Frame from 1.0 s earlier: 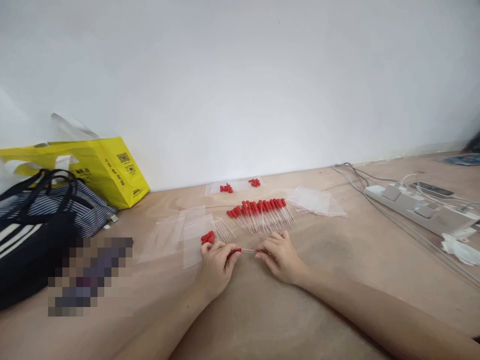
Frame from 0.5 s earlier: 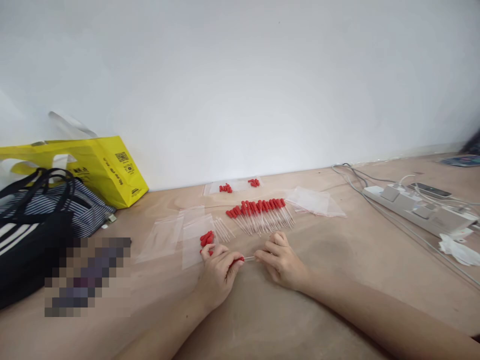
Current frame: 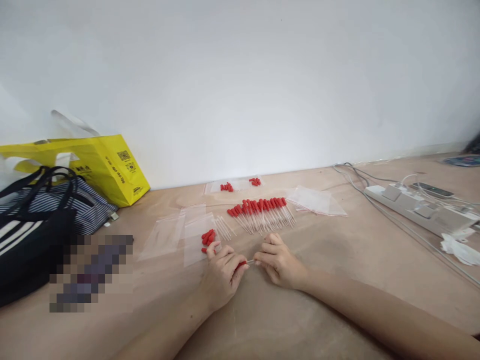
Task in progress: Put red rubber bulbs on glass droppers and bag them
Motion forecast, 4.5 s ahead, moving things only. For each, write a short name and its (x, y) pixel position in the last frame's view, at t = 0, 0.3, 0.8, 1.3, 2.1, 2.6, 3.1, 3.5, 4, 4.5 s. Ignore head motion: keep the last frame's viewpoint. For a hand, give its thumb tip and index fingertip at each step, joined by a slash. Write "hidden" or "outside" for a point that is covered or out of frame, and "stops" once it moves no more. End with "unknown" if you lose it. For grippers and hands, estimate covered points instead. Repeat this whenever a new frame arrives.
red rubber bulb: (241, 264) (238, 261) (239, 261) (236, 225) (227, 213) stops
glass dropper tube: (253, 261) (252, 259) (254, 257) (248, 235) hidden hidden hidden hidden hidden hidden
red rubber bulb: hidden hidden hidden hidden (201, 233) (202, 230) (238, 255) (239, 253) (241, 248) (242, 250)
glass dropper tube: hidden hidden hidden hidden hidden hidden (266, 254) (264, 257) (260, 243) (256, 250)
left hand: (245, 263)/(246, 268) (247, 263)/(245, 263) (246, 259)/(246, 263) (222, 247)/(218, 231) (204, 237)/(204, 231) (206, 230)/(206, 229) (230, 256)/(235, 254) (242, 257)/(243, 250) (241, 249)/(244, 251) (243, 249)/(246, 252)
right hand: (258, 261)/(256, 265) (257, 259)/(253, 261) (257, 258)/(252, 262) (253, 241)/(250, 244) (232, 226)/(235, 227) (243, 227)/(242, 226) (280, 249)/(283, 252) (270, 263)/(273, 252) (268, 243)/(269, 248) (264, 250)/(259, 252)

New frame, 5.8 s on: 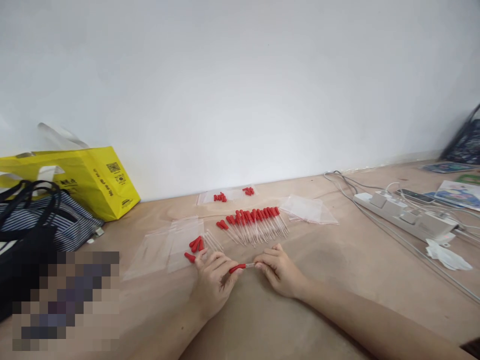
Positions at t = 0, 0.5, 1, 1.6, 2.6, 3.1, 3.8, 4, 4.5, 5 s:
red rubber bulb: (237, 267) (233, 267) (227, 227) hidden hidden hidden hidden hidden hidden hidden
glass dropper tube: (252, 265) (250, 266) (236, 236) hidden hidden hidden hidden hidden hidden hidden
red rubber bulb: (190, 257) (190, 257) (190, 257) (189, 257) (218, 260) (230, 269) (232, 262) (231, 262) (230, 270) (234, 270)
glass dropper tube: hidden hidden hidden hidden (241, 251) (255, 264) (250, 260) (248, 261) (246, 267) (246, 269)
left hand: (239, 268)/(240, 272) (236, 267)/(241, 269) (203, 252)/(199, 238) (200, 253)/(195, 248) (214, 261)/(218, 252) (232, 271)/(234, 266) (233, 266)/(236, 263) (232, 265)/(236, 265) (235, 269)/(237, 273) (236, 271)/(240, 275)
right hand: (259, 264)/(255, 270) (258, 268)/(250, 269) (241, 238)/(238, 239) (231, 232)/(235, 232) (249, 250)/(253, 253) (264, 267)/(268, 255) (258, 258)/(259, 263) (255, 261)/(255, 266) (256, 267)/(250, 270) (252, 268)/(245, 272)

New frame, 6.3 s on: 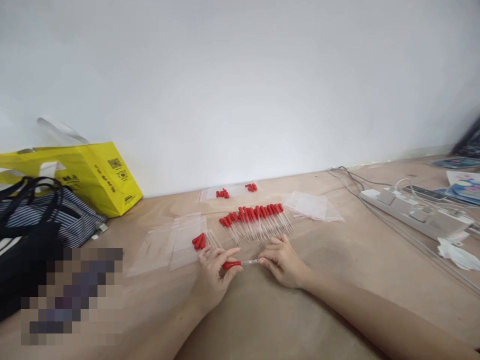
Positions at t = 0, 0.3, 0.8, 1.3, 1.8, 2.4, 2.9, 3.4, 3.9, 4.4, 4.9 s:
red rubber bulb: (232, 265) (232, 265) (228, 221) hidden hidden hidden hidden hidden hidden hidden hidden
glass dropper tube: (252, 262) (251, 264) (239, 231) hidden hidden hidden hidden hidden hidden hidden hidden
red rubber bulb: hidden hidden hidden (197, 240) (198, 239) (234, 265) (235, 262) (234, 256) (233, 260) (233, 266) (235, 270)
glass dropper tube: hidden hidden hidden hidden hidden (263, 260) (259, 259) (250, 253) (248, 257) (248, 263) (249, 265)
left hand: (240, 266)/(241, 254) (238, 268)/(239, 266) (201, 243)/(197, 232) (203, 241)/(196, 242) (197, 242)/(195, 241) (231, 268)/(236, 262) (236, 261)/(239, 262) (234, 259)/(238, 254) (236, 259)/(239, 262) (239, 265)/(241, 268) (241, 269)/(243, 274)
right hand: (260, 259)/(263, 269) (260, 264)/(260, 268) (244, 238)/(240, 235) (234, 232)/(236, 234) (216, 238)/(223, 236) (268, 261)/(273, 262) (264, 260)/(269, 259) (257, 253)/(253, 255) (256, 262)/(252, 263) (260, 261)/(253, 266) (257, 265)/(251, 270)

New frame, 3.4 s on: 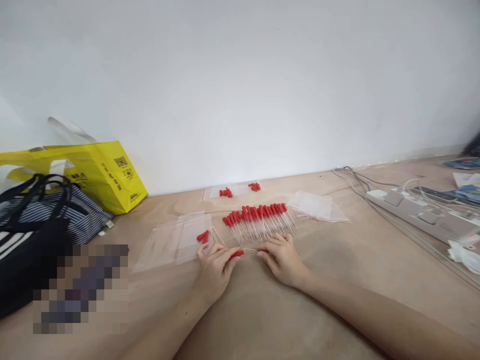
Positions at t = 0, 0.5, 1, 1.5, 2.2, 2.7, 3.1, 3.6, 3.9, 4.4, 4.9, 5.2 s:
red rubber bulb: (238, 254) (236, 258) (236, 264) (238, 267) (232, 266) (232, 268) (234, 228) (228, 221) hidden hidden hidden hidden
glass dropper tube: (253, 251) (251, 256) (251, 261) (252, 264) (251, 261) (251, 265) (248, 239) (238, 233) hidden hidden hidden hidden
red rubber bulb: hidden hidden hidden hidden hidden hidden hidden (200, 236) (199, 235) (202, 230) (239, 262) (240, 259)
left hand: (238, 257)/(241, 252) (239, 257)/(242, 260) (242, 263)/(244, 266) (245, 267)/(246, 272) (241, 267)/(242, 260) (240, 268)/(242, 269) (211, 243)/(211, 238) (200, 235)/(202, 233) (200, 237)/(201, 235) (200, 235)/(201, 232) (235, 265)/(241, 260) (240, 260)/(243, 260)
right hand: (260, 252)/(257, 254) (259, 260)/(256, 261) (264, 260)/(257, 264) (260, 264)/(255, 268) (258, 262)/(256, 260) (259, 263)/(259, 269) (254, 245)/(253, 250) (243, 227)/(244, 227) (225, 234)/(229, 235) (235, 236)/(234, 235) (274, 258)/(276, 255) (266, 259)/(270, 258)

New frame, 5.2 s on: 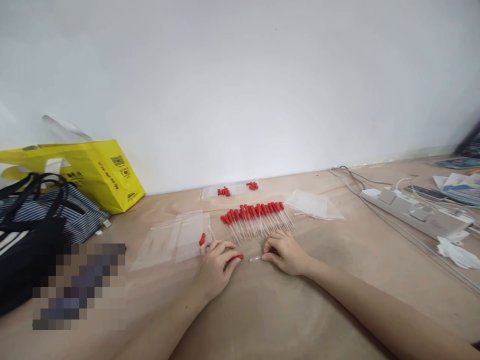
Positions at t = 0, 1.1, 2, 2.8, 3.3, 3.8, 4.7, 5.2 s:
red rubber bulb: (238, 257) (238, 260) (238, 268) (227, 235) (229, 220) hidden hidden hidden
glass dropper tube: (258, 258) (252, 258) (252, 264) (242, 245) (238, 232) hidden hidden hidden
red rubber bulb: (202, 239) (202, 239) (202, 239) (202, 239) (202, 238) (202, 237) (233, 255) (237, 251)
glass dropper tube: (213, 237) (213, 237) (213, 237) (213, 237) (213, 237) (213, 237) (252, 262) (254, 250)
left hand: (238, 257)/(241, 258) (240, 259)/(243, 262) (244, 267)/(246, 270) (213, 242)/(212, 231) (203, 240)/(201, 237) (202, 240)/(201, 233) (232, 257)/(237, 252) (237, 253)/(240, 254)
right hand: (264, 256)/(268, 256) (260, 257)/(256, 261) (257, 261)/(255, 269) (252, 250)/(245, 244) (243, 227)/(243, 225) (217, 240)/(220, 241) (259, 268)/(263, 256) (259, 251)/(261, 255)

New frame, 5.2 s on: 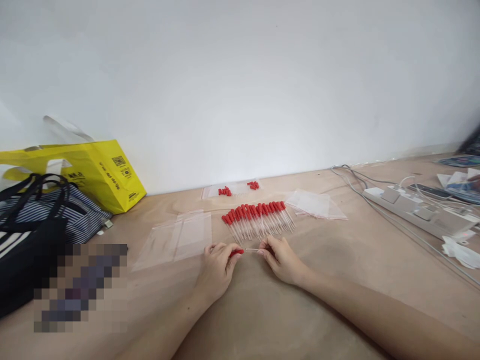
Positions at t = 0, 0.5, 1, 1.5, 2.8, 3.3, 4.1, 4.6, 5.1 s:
red rubber bulb: (238, 251) (239, 256) (239, 266) (240, 263) (218, 219) (213, 225) stops
glass dropper tube: (255, 250) (251, 254) (253, 264) (252, 262) (226, 235) (223, 238) stops
clear zip bag: hidden hidden hidden hidden (306, 203) (306, 203) (306, 202) (295, 198) (240, 284)
left hand: (238, 253)/(241, 254) (242, 256)/(244, 259) (245, 265)/(247, 270) (245, 263)/(247, 267) (224, 218)/(221, 215) (234, 281)/(240, 258) (234, 295)/(242, 267) (226, 280)/(232, 254) (236, 293)/(242, 259)
right hand: (261, 251)/(262, 255) (258, 255)/(256, 260) (259, 262)/(256, 265) (254, 260)/(252, 265) (266, 246)/(263, 248) (277, 277)/(266, 256) (308, 213)/(307, 212) (302, 214)/(293, 212) (261, 279)/(252, 290)

